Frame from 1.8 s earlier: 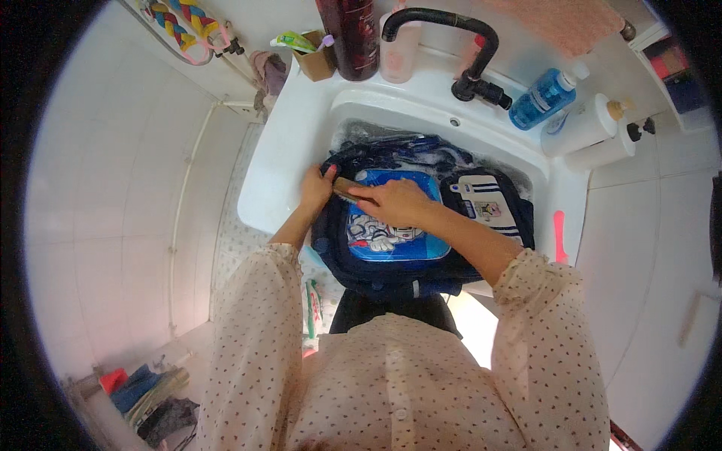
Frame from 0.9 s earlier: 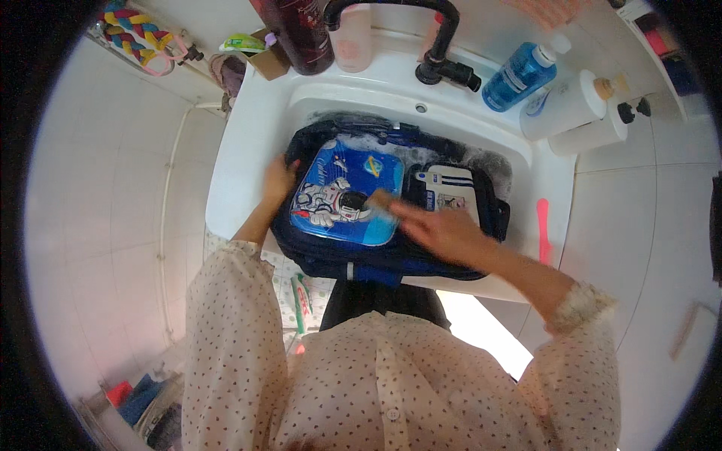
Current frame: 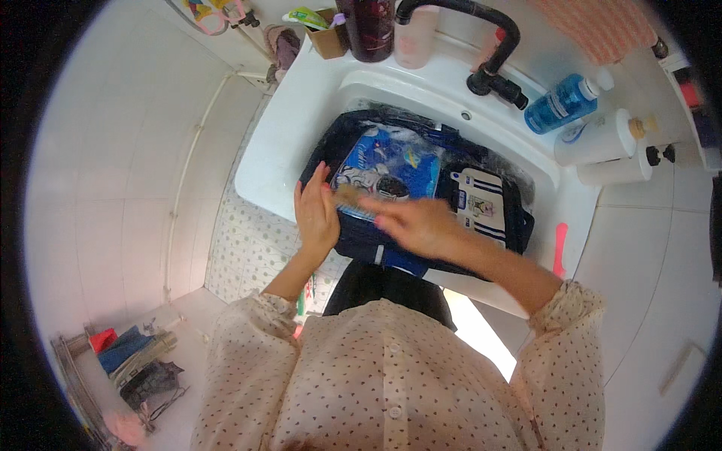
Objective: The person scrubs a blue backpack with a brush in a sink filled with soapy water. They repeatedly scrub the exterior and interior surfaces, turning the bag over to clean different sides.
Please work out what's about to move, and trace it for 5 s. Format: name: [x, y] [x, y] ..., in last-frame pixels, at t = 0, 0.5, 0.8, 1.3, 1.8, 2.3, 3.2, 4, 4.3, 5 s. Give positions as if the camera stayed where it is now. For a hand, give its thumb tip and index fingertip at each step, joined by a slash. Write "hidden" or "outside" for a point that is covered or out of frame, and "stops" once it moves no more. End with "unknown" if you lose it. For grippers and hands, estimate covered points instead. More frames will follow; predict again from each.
navy astronaut backpack: [415, 194] [415, 193] [414, 191] [409, 194] [419, 194] [410, 200] [425, 206] [412, 206] stops
wooden scrub brush: [363, 203] [390, 161] [357, 161] [349, 180] [403, 140] [364, 180] [458, 157] [432, 159] [464, 159] [450, 171]
left hand: [327, 187]/[322, 167] [314, 188]/[307, 172] [302, 192]/[296, 179] [305, 191]/[300, 179] [344, 162]/[337, 174] [340, 151]/[350, 167] [341, 157]/[357, 157] [381, 154]/[347, 143] [382, 148]/[383, 117] [395, 142]/[420, 130]
right hand: [379, 220]/[366, 201] [389, 181]/[383, 163] [355, 171]/[346, 156] [356, 193]/[348, 181] [402, 155]/[405, 125] [344, 220]/[372, 170] [428, 169]/[446, 165] [405, 154]/[415, 155] [436, 152]/[446, 155] [422, 169]/[433, 170]

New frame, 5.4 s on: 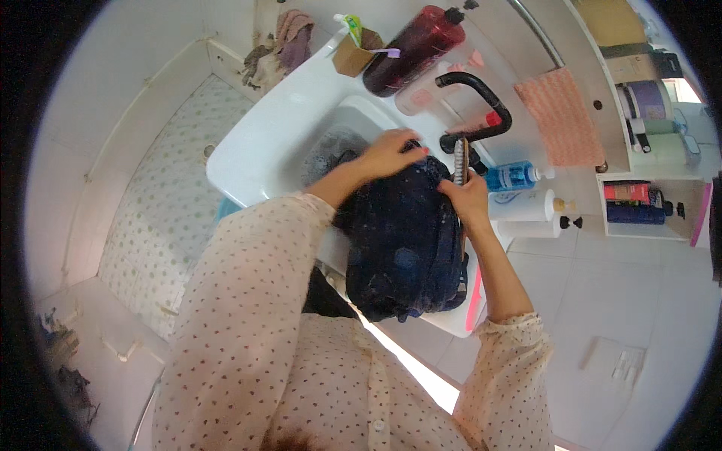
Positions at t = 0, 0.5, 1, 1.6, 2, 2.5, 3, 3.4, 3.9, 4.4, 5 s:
navy astronaut backpack: [402, 237] [410, 238] [409, 238] [405, 237] [405, 225] [401, 225] [400, 219] [410, 226] [401, 234] [379, 237] [373, 237]
wooden scrub brush: [463, 180] [461, 185] [460, 192] [473, 183] [466, 157] [463, 193] [482, 192] [493, 178] [433, 209] [411, 214] [399, 245]
left hand: [423, 154]/[421, 137] [398, 156]/[388, 154] [400, 153]/[393, 152] [451, 181]/[448, 150] [451, 289]/[468, 240] [459, 274]/[466, 245] [446, 275]/[459, 248] [448, 288]/[462, 261] [405, 238]/[395, 210] [336, 176]/[318, 180] [326, 177]/[311, 182]
right hand: [440, 184]/[453, 183] [442, 192]/[451, 177] [440, 190]/[436, 165] [453, 177]/[454, 166] [453, 160]/[461, 142] [415, 208]/[406, 192] [437, 202]/[425, 185] [449, 186]/[443, 170] [428, 205]/[433, 190] [404, 213]/[407, 201] [377, 244]/[368, 225]

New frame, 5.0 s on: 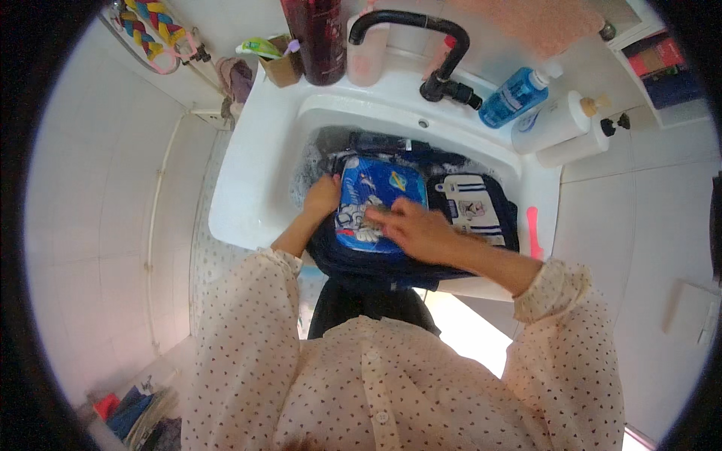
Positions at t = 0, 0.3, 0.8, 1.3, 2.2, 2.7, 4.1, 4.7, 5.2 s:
wooden scrub brush: [412, 223] [389, 218] [470, 235] [470, 179] [476, 241] [476, 243] [502, 205] [492, 225] [441, 231]
left hand: [337, 178]/[329, 187] [330, 171]/[329, 182] [334, 164]/[326, 177] [429, 276]/[455, 238] [414, 274]/[436, 246] [415, 269]/[430, 250] [412, 276]/[423, 256] [420, 267]/[443, 250] [421, 270]/[436, 256]
right hand: [385, 230]/[372, 214] [356, 225]/[339, 210] [460, 234]/[449, 220] [464, 181]/[463, 165] [454, 240]/[448, 223] [448, 241]/[439, 227] [498, 199]/[502, 190] [495, 209]/[497, 194] [445, 235]/[436, 217]

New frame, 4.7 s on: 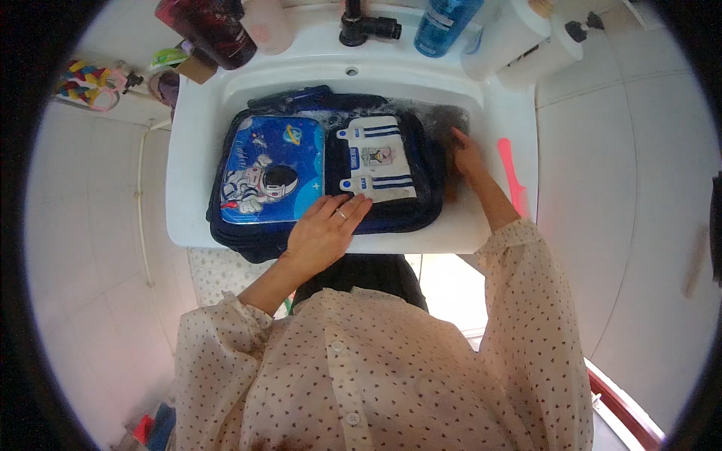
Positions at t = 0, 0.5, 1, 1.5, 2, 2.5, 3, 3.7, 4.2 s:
wooden scrub brush: [453, 163] [373, 180] [386, 135] [422, 168] [411, 141] [451, 129] [389, 193] [426, 174] [441, 209]
left hand: [348, 226]/[368, 202] [350, 230]/[363, 211] [352, 228]/[361, 214] stops
right hand: [453, 145]/[454, 128] [377, 185]/[365, 166] [384, 152]/[375, 135] [411, 168]/[405, 151] [401, 155]/[397, 140] [438, 139]/[436, 124] [388, 203]/[374, 183] [414, 181]/[407, 166] [411, 196]/[405, 182]

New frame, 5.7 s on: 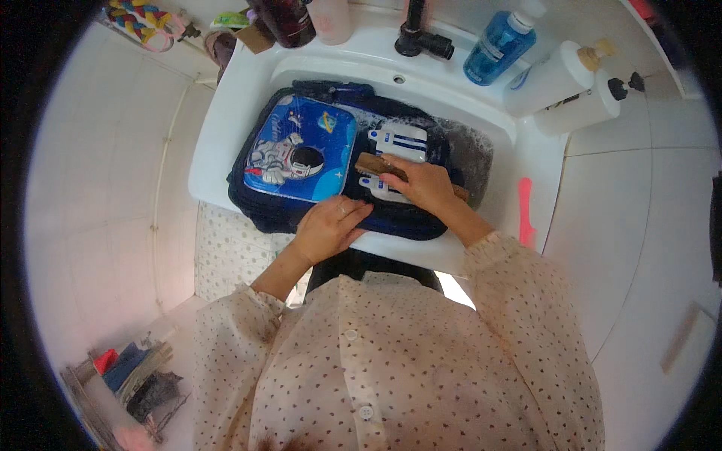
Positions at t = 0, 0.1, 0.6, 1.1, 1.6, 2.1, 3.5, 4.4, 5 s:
wooden scrub brush: [404, 176] [403, 185] [417, 193] [478, 163] [400, 140] [432, 161] [410, 220] [430, 165] [443, 194]
left hand: [360, 233]/[371, 209] [359, 233]/[370, 209] [363, 232]/[371, 209] [363, 230]/[371, 208] [364, 232]/[373, 209] [362, 230]/[371, 205] [349, 231]/[359, 225] [379, 235]/[391, 203] [378, 235]/[388, 204]
right hand: [386, 189]/[386, 164] [392, 195]/[394, 171] [394, 203]/[402, 181] [465, 156]/[478, 145] [387, 148]/[386, 128] [418, 150]/[419, 134] [402, 233]/[391, 210] [414, 170]/[411, 152] [429, 191]/[428, 173]

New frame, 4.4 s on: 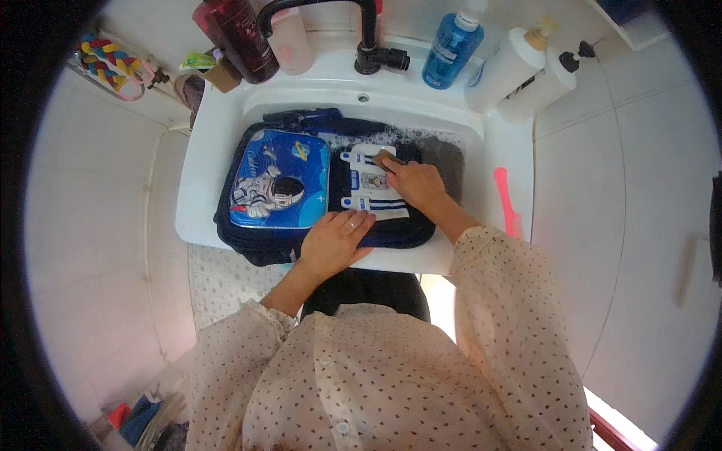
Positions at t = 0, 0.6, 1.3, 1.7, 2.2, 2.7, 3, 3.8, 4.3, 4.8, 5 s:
wooden scrub brush: [403, 174] [420, 199] [424, 218] [420, 212] [447, 183] [372, 200] [372, 189] [447, 181] [361, 198] [431, 204] [422, 163]
left hand: [367, 250]/[373, 217] [366, 250]/[369, 219] [366, 247]/[368, 218] [366, 247]/[368, 221] [368, 248]/[371, 217] [366, 249]/[360, 227] [369, 249]/[357, 238] [365, 242]/[359, 235] [352, 238]/[354, 228] stops
right hand: [388, 182]/[382, 165] [407, 199]/[403, 182] [407, 207]/[406, 191] [405, 203]/[403, 189] [431, 162]/[446, 149] [364, 206]/[358, 183] [368, 198]/[366, 174] [431, 169]/[438, 156] [352, 199]/[351, 181] [404, 199]/[399, 175] [410, 159]/[416, 138]

